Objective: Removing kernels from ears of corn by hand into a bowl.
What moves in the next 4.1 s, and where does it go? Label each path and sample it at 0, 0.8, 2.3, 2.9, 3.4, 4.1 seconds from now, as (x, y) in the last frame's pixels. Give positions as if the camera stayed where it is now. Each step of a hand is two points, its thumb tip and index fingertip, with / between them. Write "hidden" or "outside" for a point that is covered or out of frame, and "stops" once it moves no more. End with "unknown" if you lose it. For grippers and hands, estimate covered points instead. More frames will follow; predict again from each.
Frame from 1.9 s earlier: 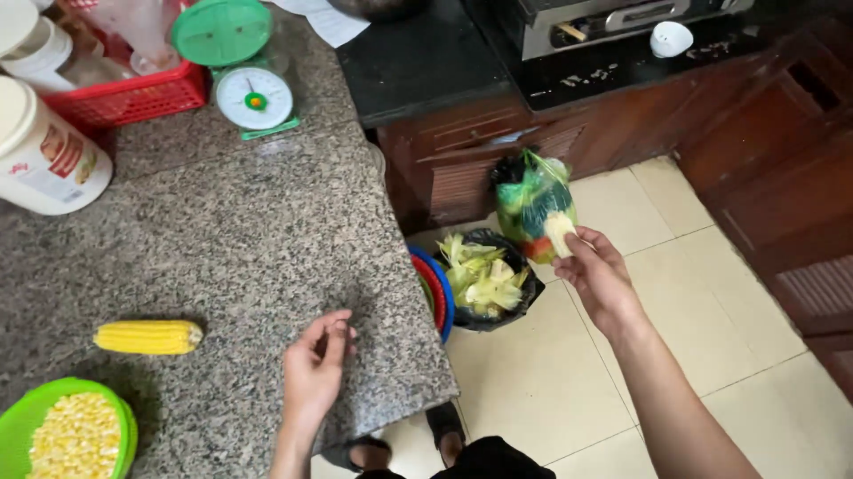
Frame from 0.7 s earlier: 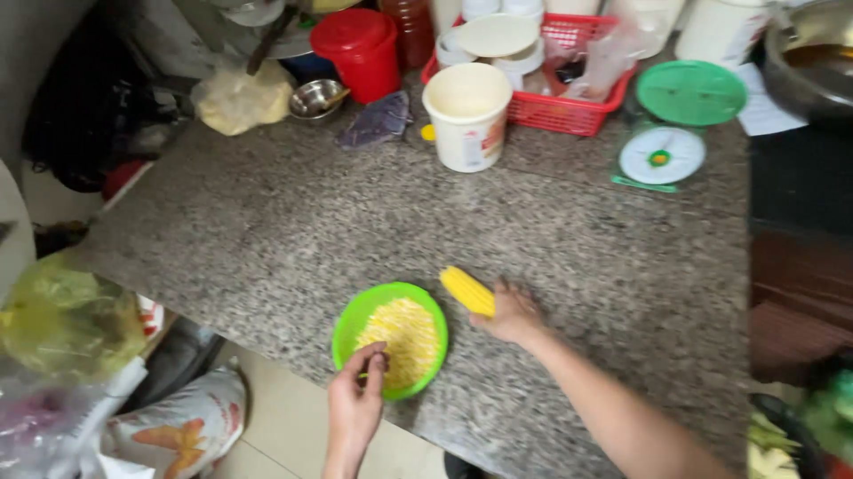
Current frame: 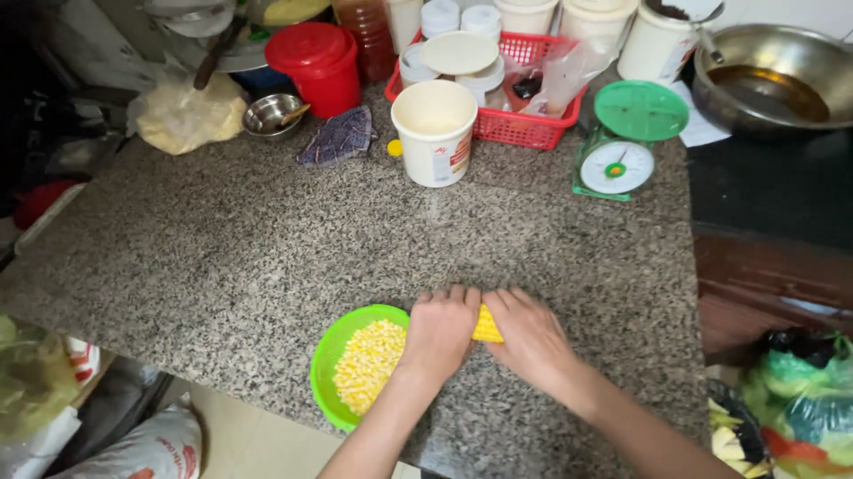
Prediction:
yellow corn ear half with tapered tip: (456, 321) (473, 342) (397, 327) (330, 326) (353, 333) (360, 336)
yellow corn ear half with blunt end: (493, 325) (516, 346) (458, 330) (440, 336) (418, 343) (418, 343)
left hand: (463, 335)/(468, 300) (489, 363)/(483, 332) (409, 346)/(394, 307) (338, 344)/(314, 305) (334, 355)/(311, 308) (329, 344)/(326, 350)
right hand: (491, 340)/(489, 305) (501, 350)/(510, 329) (456, 348)/(459, 302) (398, 320)/(409, 274) (339, 362)/(332, 314) (347, 354)/(333, 315)

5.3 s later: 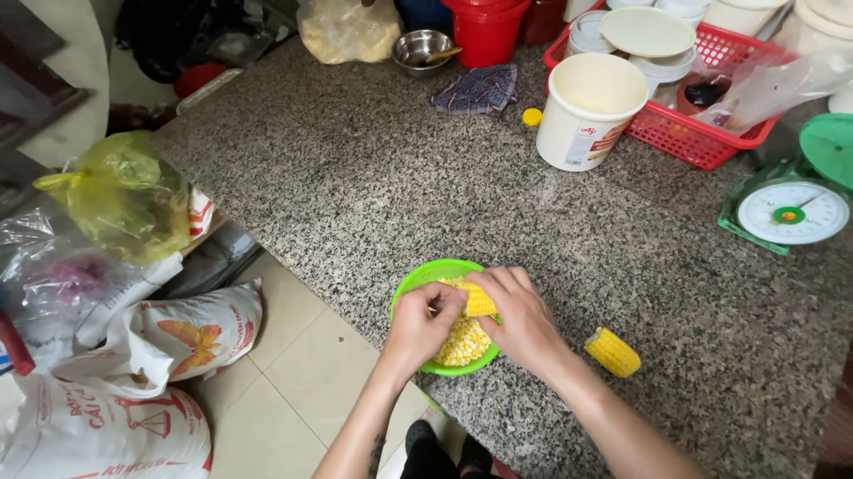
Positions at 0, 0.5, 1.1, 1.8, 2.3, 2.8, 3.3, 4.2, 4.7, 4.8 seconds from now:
left hand: (463, 299)/(459, 299) (458, 300)/(458, 291) (460, 298)/(455, 300) (456, 292)/(456, 284) (464, 299)/(461, 285) (458, 302)/(457, 290) (445, 298)/(438, 294) (456, 301)/(453, 304) (457, 290)/(456, 286) (454, 294)/(452, 289)
right hand: (481, 318)/(469, 277) (465, 325)/(473, 277) (480, 317)/(465, 276) (468, 317)/(467, 271) (474, 314)/(471, 271) (474, 318)/(467, 275) (470, 318)/(468, 274) (484, 314)/(467, 276) (472, 312)/(478, 267) (478, 310)/(482, 264)

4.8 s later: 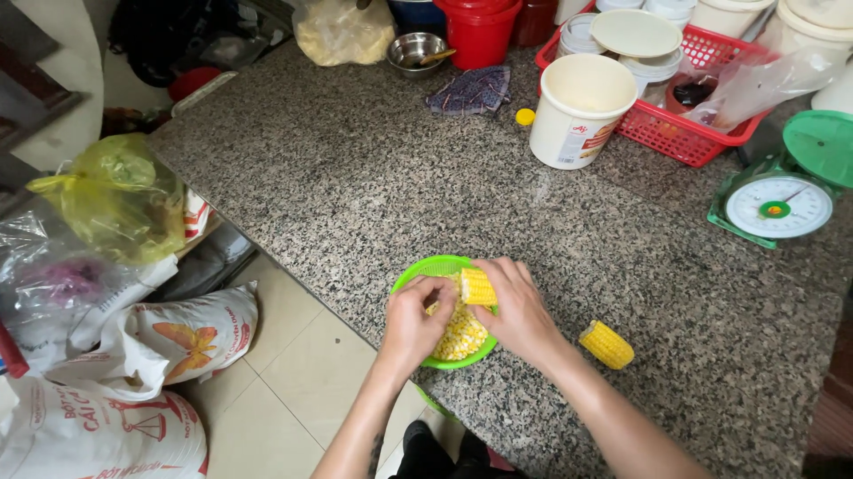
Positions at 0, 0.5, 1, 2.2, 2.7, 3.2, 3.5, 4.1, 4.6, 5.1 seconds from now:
left hand: (451, 290)/(449, 286) (455, 292)/(456, 280) (452, 295)/(449, 285) (456, 309)/(447, 300) (456, 295)/(455, 282) (456, 305)/(454, 295) (452, 301)/(449, 284) (459, 307)/(456, 295) (463, 314)/(463, 298) (460, 321)/(465, 303)
right hand: (475, 306)/(478, 260) (473, 314)/(469, 269) (464, 314)/(467, 272) (459, 320)/(464, 278) (473, 313)/(465, 271) (472, 310)/(468, 267) (473, 308)/(473, 266) (465, 321)/(466, 276) (477, 324)/(466, 282) (479, 326)/(466, 288)

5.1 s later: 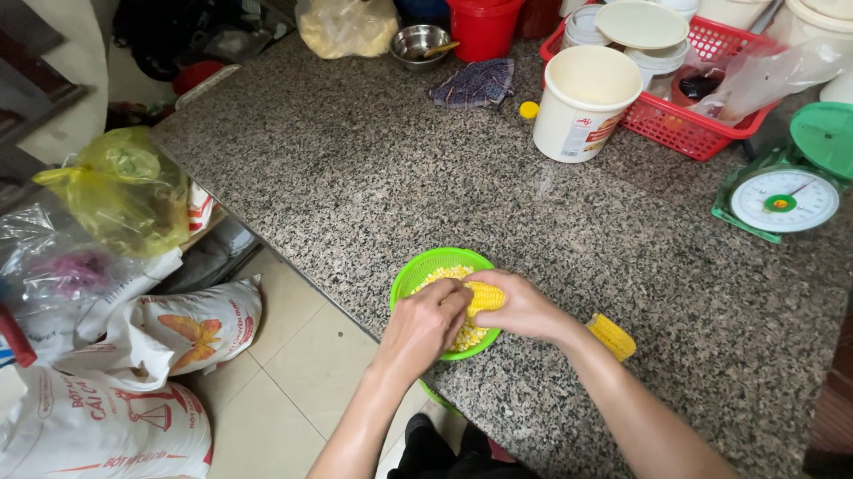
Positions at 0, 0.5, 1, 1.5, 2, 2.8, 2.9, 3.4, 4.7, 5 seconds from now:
yellow corn ear half with tapered tip: (484, 297) (483, 284) (476, 289) (472, 288) (472, 286) (472, 288) (472, 286) (475, 279) (484, 299) (480, 299)
left hand: (461, 315)/(465, 297) (452, 300)/(447, 291) (464, 295)/(461, 282) (460, 292)/(455, 277) (460, 296)/(452, 284) (461, 294)/(460, 277) (456, 299)/(456, 280) (442, 288)/(436, 280) (465, 314)/(466, 299) (464, 316)/(458, 308)
right hand: (479, 320)/(467, 282) (479, 308)/(472, 265) (473, 311)/(465, 268) (467, 309)/(461, 267) (466, 305)/(467, 263) (474, 309)/(466, 264) (475, 309)/(466, 265) (469, 303)/(470, 259) (485, 323)/(466, 284) (476, 324)/(464, 286)

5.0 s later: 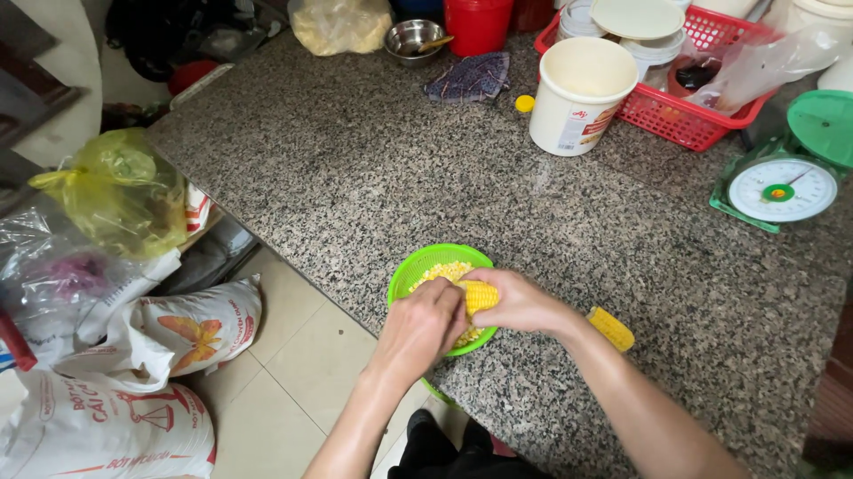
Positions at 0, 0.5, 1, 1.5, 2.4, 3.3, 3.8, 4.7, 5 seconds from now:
yellow corn ear half with tapered tip: (477, 295) (475, 291) (476, 294) (479, 277) (466, 284) (468, 284) (484, 275) (478, 283) (476, 287)
left hand: (461, 313)/(455, 305) (435, 299)/(435, 286) (460, 301)/(458, 290) (451, 298)/(449, 291) (456, 295)/(448, 285) (453, 290)/(453, 270) (441, 295)/(438, 287) (463, 301)/(460, 286) (459, 300)/(452, 291)
right hand: (474, 320)/(461, 283) (477, 315)/(467, 272) (470, 320)/(459, 274) (481, 301)/(474, 257) (464, 305)/(459, 262) (468, 302)/(458, 258) (477, 298)/(477, 254) (470, 307)/(463, 268) (469, 311)/(463, 271)

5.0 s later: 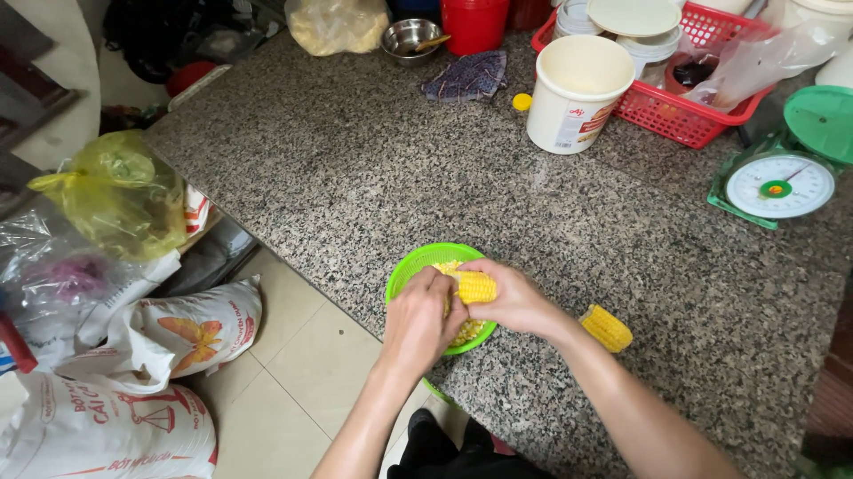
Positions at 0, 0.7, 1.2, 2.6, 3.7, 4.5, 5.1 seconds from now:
yellow corn ear half with tapered tip: (475, 286) (478, 291) (481, 286) (478, 287) (485, 302) (482, 290) (484, 284)
right hand: (468, 311)/(461, 271) (473, 316)/(456, 279) (477, 310)/(465, 268) (476, 311)/(462, 271) (481, 325)/(459, 296) (483, 313)/(464, 274) (481, 309)/(468, 273)

